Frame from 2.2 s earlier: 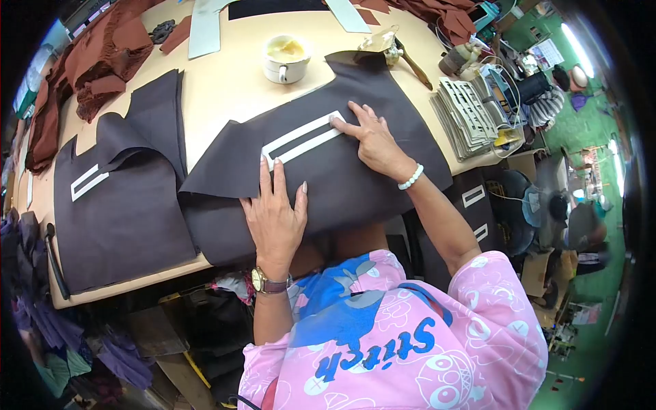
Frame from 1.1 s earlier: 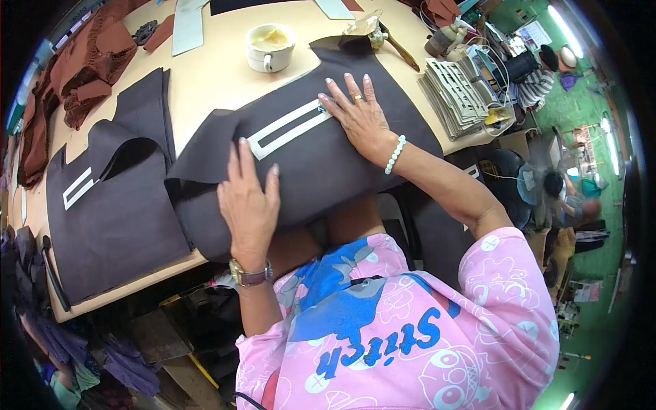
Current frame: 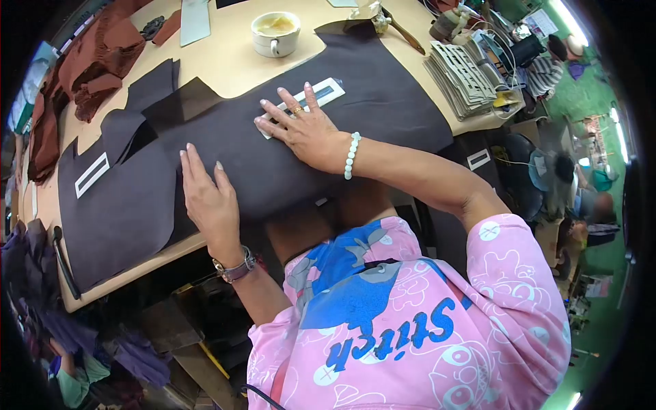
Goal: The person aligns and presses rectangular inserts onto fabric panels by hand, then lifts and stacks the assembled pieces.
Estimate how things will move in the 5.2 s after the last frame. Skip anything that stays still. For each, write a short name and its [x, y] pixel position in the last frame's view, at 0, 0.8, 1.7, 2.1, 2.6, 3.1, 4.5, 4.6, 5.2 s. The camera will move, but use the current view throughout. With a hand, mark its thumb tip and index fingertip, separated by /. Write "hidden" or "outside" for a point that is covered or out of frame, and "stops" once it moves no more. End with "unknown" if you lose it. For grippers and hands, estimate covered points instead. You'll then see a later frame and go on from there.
dark fabric panel with white insert: [302, 138] [312, 129] [334, 121] [421, 170] [493, 271] [487, 249] [500, 238] stops
left hand: [214, 164]/[189, 146] [204, 161]/[173, 151] [178, 145]/[149, 121] [340, 184]/[334, 142] [475, 250]/[485, 238] [455, 246]/[462, 232] [299, 191]/[273, 160] [199, 192]/[172, 172] [152, 164]/[152, 161]
right hand: [286, 138]/[259, 119] [382, 62]/[386, 35] [399, 46]/[418, 24] [479, 150]/[498, 136] [529, 267]/[543, 261] [519, 222]/[530, 212] [385, 111]/[415, 77] [363, 110]/[390, 75] [368, 107]/[383, 78]

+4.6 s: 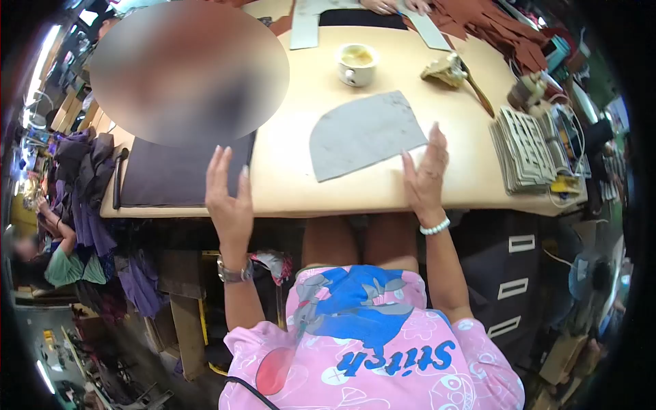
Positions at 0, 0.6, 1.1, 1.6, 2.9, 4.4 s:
dark fabric panel with white insert: [182, 164] [181, 143] [176, 147] [169, 140] [353, 157] [360, 158]
left hand: [244, 170]/[230, 148] [223, 137]/[224, 135] [209, 126]/[210, 127] [137, 141]/[142, 128] [331, 160]/[316, 132] [357, 168]/[329, 140]
right hand: [408, 154]/[440, 126] [413, 153]/[435, 128] [323, 134]/[320, 104] [227, 105]/[234, 63] [441, 120]/[454, 86] [418, 114]/[394, 98]

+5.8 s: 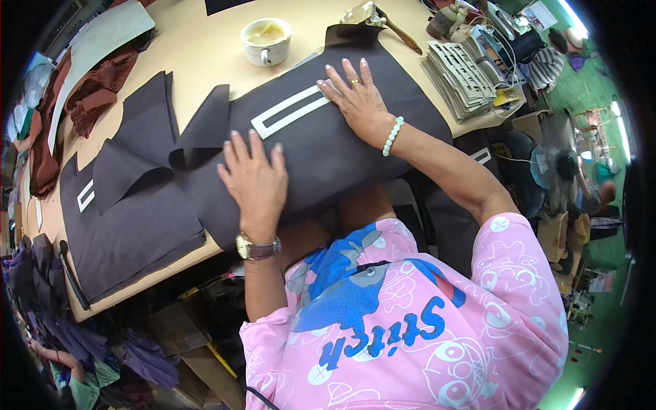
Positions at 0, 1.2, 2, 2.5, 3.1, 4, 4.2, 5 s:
dark fabric panel with white insert: [305, 141] [305, 141] [309, 132] [314, 139] [470, 223] [481, 179] [484, 176] [485, 174]
left hand: [275, 148]/[248, 133] [217, 174]/[188, 171] [180, 143]/[174, 144] [168, 171]/[152, 138] [441, 223]/[456, 202] [433, 184]/[435, 161] [437, 181]/[439, 157] [435, 190]/[438, 166]
right hand: [342, 103]/[322, 79] [278, 142]/[251, 124] [376, 55]/[391, 33] [391, 64]/[422, 37] [505, 231]/[523, 223] [513, 157]/[522, 142] [510, 151]/[519, 135] [511, 133]/[524, 140]

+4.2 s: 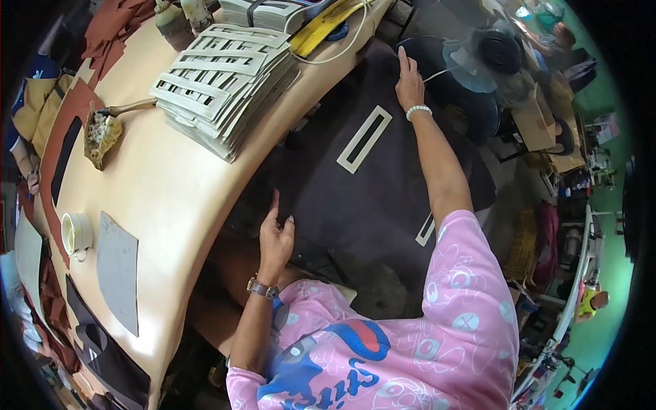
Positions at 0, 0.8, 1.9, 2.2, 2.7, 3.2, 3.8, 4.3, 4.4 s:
dark fabric panel with white insert: [111, 359] [111, 359] [112, 371] [110, 370] [150, 310] [142, 297] [147, 293] stops
left hand: [289, 220]/[274, 189] [242, 282]/[227, 254] [129, 364]/[121, 365] [126, 374]/[119, 367] [166, 328]/[141, 308] [140, 327]/[121, 321] stops
right hand: [404, 78]/[401, 49] [367, 67]/[400, 58] [83, 328]/[68, 317] [78, 310]/[65, 295] [120, 194]/[101, 169] [92, 208]/[65, 208] [68, 266]/[72, 227] [81, 238]/[79, 242] [92, 247]/[87, 252]

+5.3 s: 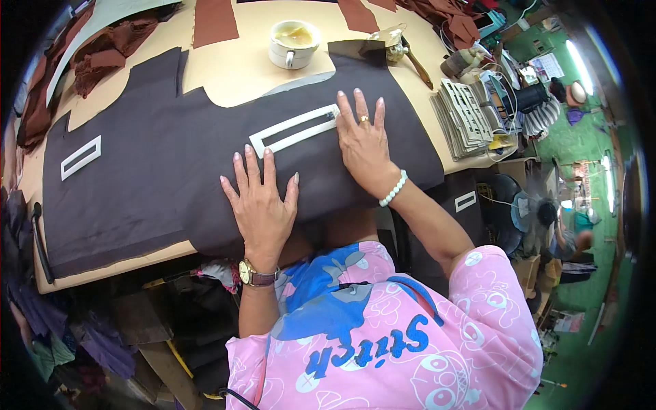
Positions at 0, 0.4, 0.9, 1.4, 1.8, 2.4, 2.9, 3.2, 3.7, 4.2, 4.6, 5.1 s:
dark fabric panel with white insert: [308, 159] [308, 159] [308, 159] [308, 159] [308, 159] [308, 157] [416, 172] [455, 262] [460, 264] [464, 246] [470, 244] [470, 244]
left hand: [292, 177]/[266, 150] [287, 178]/[259, 148] [221, 179]/[191, 157] [217, 180]/[193, 165] [188, 165]/[159, 161] [173, 159]/[164, 153] [358, 184]/[354, 136] [444, 275]/[462, 270] [425, 262]/[448, 242] [426, 254]/[438, 229] [429, 254]/[444, 225] [335, 192]/[324, 157]
right hand: [344, 136]/[341, 107] [351, 129]/[333, 101] [302, 150]/[286, 119] [283, 163]/[250, 147] [393, 98]/[408, 78] [381, 71]/[404, 58] [465, 151]/[500, 136] [487, 257]/[506, 244] [500, 252]/[511, 246] [488, 213]/[499, 205] [490, 207]/[505, 204] [376, 150]/[405, 117]

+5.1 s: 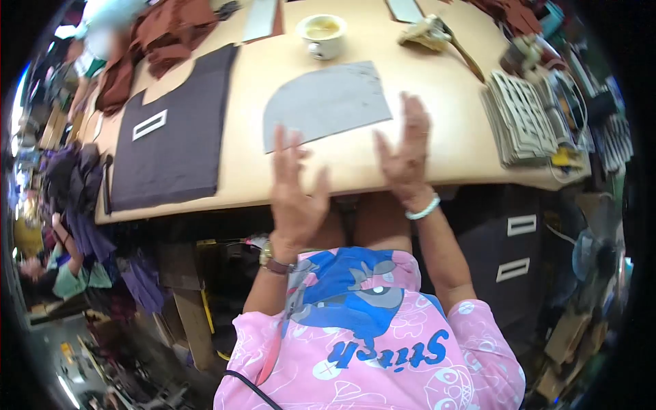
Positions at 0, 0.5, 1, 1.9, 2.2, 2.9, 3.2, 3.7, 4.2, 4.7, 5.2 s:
dark fabric panel with white insert: [167, 147] [167, 147] [169, 145] [307, 140] [323, 128] [326, 134] stops
left hand: [324, 170]/[296, 131] [207, 142]/[202, 128] [203, 145]/[206, 137] [276, 145]/[261, 120] [287, 146]/[266, 121] unknown
right hand: [383, 134]/[410, 97] [305, 142]/[314, 100] [254, 140]/[283, 87] [419, 76]/[432, 35] [428, 47]/[420, 8] [300, 37]/[327, 27] [345, 17]/[333, 15] [379, 104]/[354, 88] [364, 110]/[365, 88] [375, 103]/[362, 77] [353, 113]/[337, 87]

